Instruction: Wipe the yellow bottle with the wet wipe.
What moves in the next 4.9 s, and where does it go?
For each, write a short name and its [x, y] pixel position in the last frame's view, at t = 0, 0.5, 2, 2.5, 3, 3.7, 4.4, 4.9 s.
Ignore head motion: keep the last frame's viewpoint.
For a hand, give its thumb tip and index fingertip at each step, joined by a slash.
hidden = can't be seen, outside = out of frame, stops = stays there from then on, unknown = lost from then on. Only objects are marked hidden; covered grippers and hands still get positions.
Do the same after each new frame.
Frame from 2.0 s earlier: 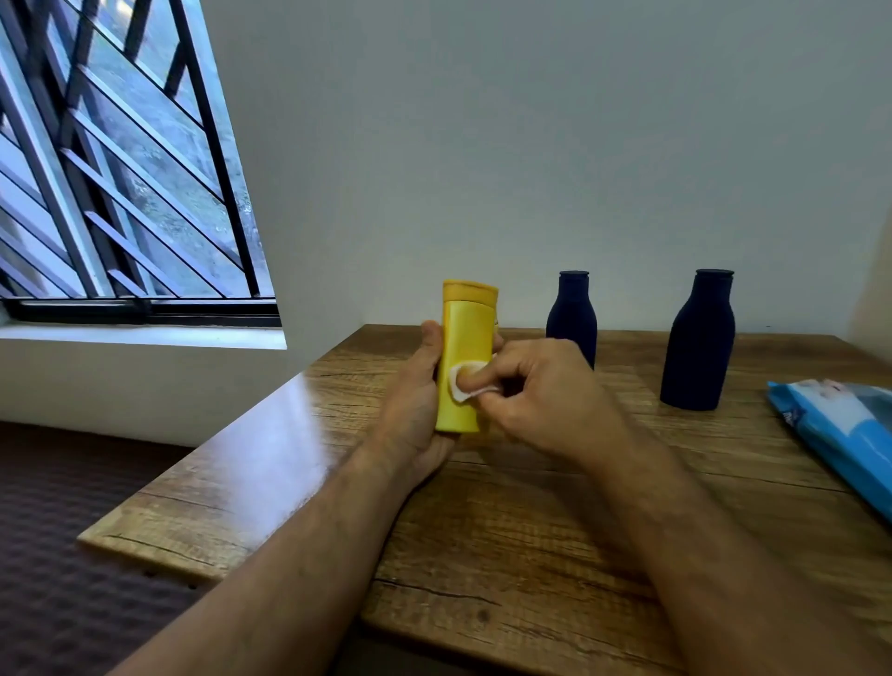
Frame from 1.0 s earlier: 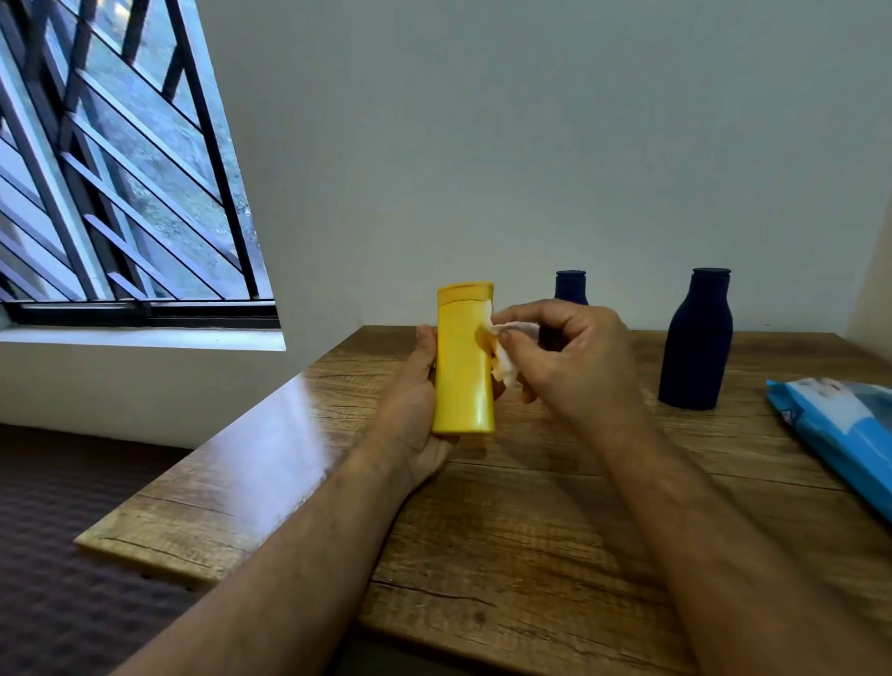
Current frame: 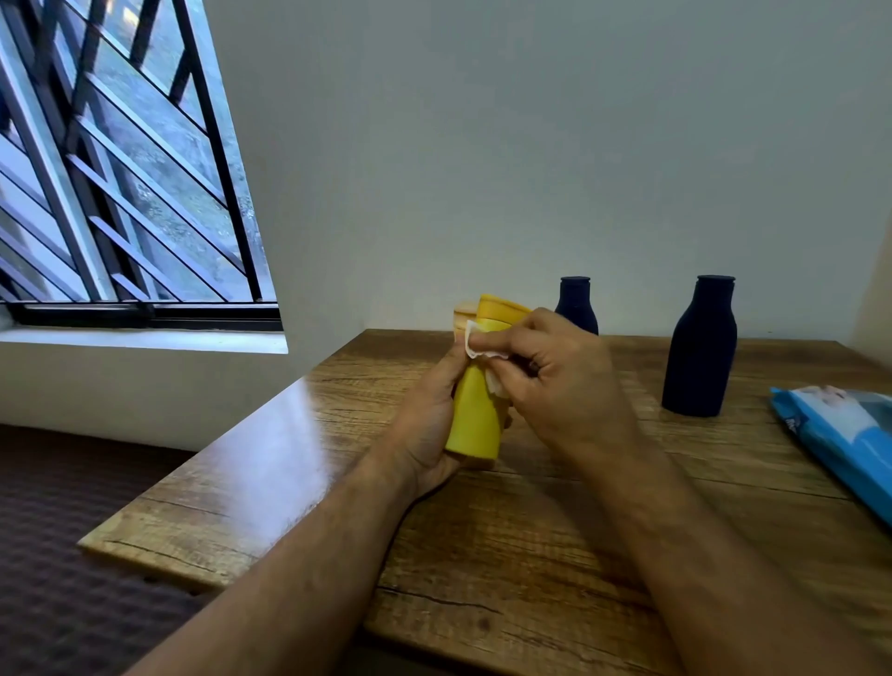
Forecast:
yellow lotion bottle: [481, 383] [490, 393] [448, 366] [438, 359] [428, 351] [438, 373] stops
white wet wipe: [479, 351] [497, 332] [487, 365] [481, 365] [480, 363] [468, 375] [445, 390] [455, 371]
left hand: [468, 333]/[508, 346] [484, 341]/[517, 351] [417, 354]/[438, 312] unknown
right hand: [489, 350]/[477, 330] [509, 331]/[499, 310] [483, 359]/[474, 350] [477, 359]/[467, 348] [478, 355]/[468, 344] [465, 368]/[454, 358] [448, 390]/[435, 380] [457, 368]/[448, 357]

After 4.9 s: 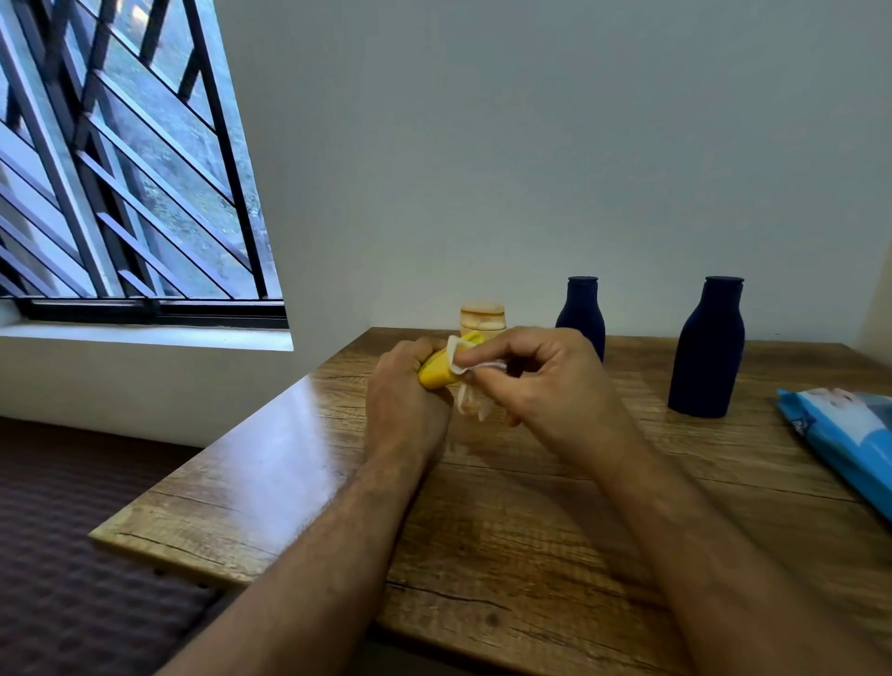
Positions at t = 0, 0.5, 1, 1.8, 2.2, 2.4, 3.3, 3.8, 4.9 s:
yellow lotion bottle: [440, 367] [406, 334] [436, 349] [432, 371] [439, 371] [431, 370] [443, 347] [450, 343] [459, 377]
white wet wipe: [464, 368] [503, 345] [492, 356] [464, 370] [474, 378] [448, 391] [491, 337] [490, 340] [493, 344]
left hand: [449, 366]/[454, 354] [436, 363]/[376, 304] [420, 363]/[456, 318] [397, 344]/[441, 352] [396, 347]/[435, 352] [398, 347]/[438, 351] [433, 382]/[443, 333] [478, 352]/[443, 339] [470, 343]/[467, 326]
right hand: [466, 365]/[457, 354] [512, 334]/[505, 318] [497, 344]/[490, 330] [461, 375]/[456, 352] [470, 380]/[466, 365] [446, 396]/[438, 380] [496, 341]/[485, 326] stops

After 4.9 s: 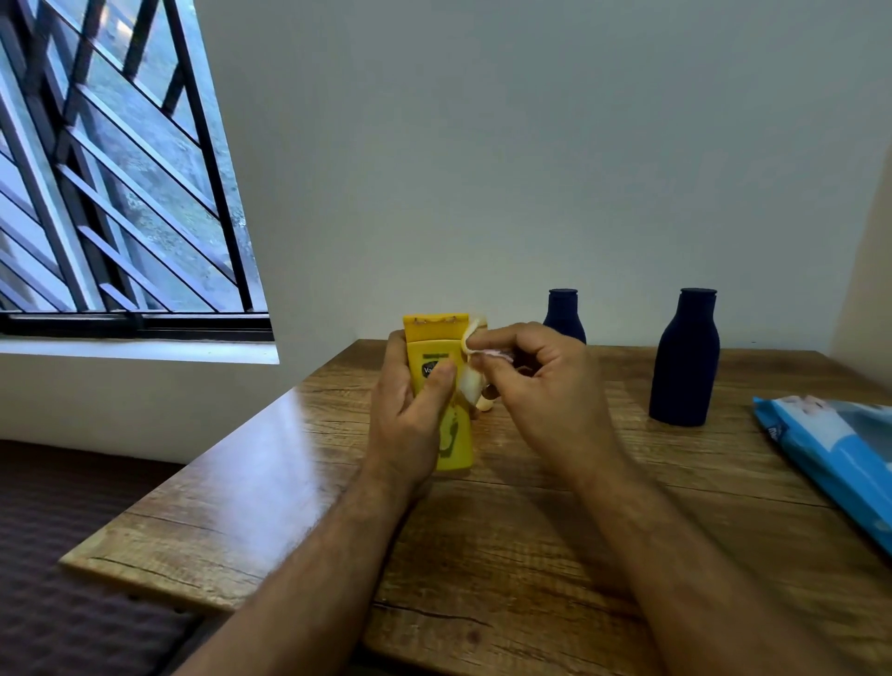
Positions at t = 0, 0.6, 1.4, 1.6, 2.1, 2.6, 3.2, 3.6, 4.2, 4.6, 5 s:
yellow lotion bottle: [440, 392] [461, 403] [463, 396] [464, 396] [454, 390] [458, 393] [408, 378] [442, 387] [461, 396] [424, 377] [443, 390]
white wet wipe: [474, 358] [458, 349] [494, 342] [487, 345] [472, 366] [465, 375] [458, 425] [470, 366] [461, 371] [447, 418] [468, 372]
left hand: [450, 357]/[448, 340] [448, 362]/[469, 320] [452, 346]/[469, 339] [505, 399]/[461, 334] [441, 355]/[480, 354] [425, 347]/[482, 366] [364, 343]/[429, 344] [405, 346]/[464, 351] [429, 347]/[491, 369] [383, 333]/[445, 353] [452, 372]/[465, 364]
right hand: [478, 354]/[470, 337] [474, 357]/[457, 337] [499, 338]/[487, 325] [489, 341]/[487, 328] [472, 368]/[463, 357] [463, 364]/[457, 347] [455, 410]/[436, 408] [478, 347]/[467, 332] [467, 364]/[452, 351] [442, 409]/[432, 408] [465, 378]/[459, 364]

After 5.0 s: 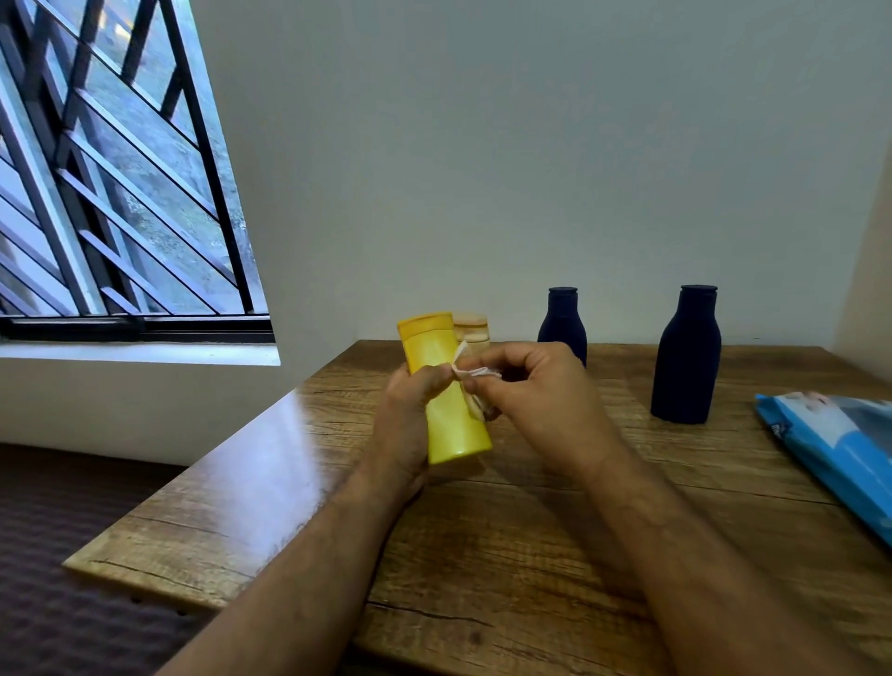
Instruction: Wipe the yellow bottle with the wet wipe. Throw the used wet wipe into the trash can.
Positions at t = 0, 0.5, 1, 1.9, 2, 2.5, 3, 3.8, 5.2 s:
yellow lotion bottle: [443, 389] [414, 369] [415, 374] [389, 359] [396, 356] [395, 352] [397, 352] [350, 358] hidden
white wet wipe: [468, 371] [450, 395] [484, 368] [481, 386] [480, 387] [482, 385] [485, 386] [322, 438] outside
left hand: [452, 371]/[466, 363] [392, 350]/[428, 365] [419, 358]/[438, 365] [424, 371]/[373, 353] [427, 372]/[378, 353] [429, 382]/[380, 359] [429, 400]/[374, 371] [238, 435]/[241, 401] outside
right hand: [465, 377]/[459, 363] [451, 386]/[445, 375] [489, 359]/[484, 351] [490, 375]/[479, 366] [490, 376]/[479, 366] [491, 374]/[481, 365] [495, 375]/[484, 367] [337, 420]/[315, 409] outside

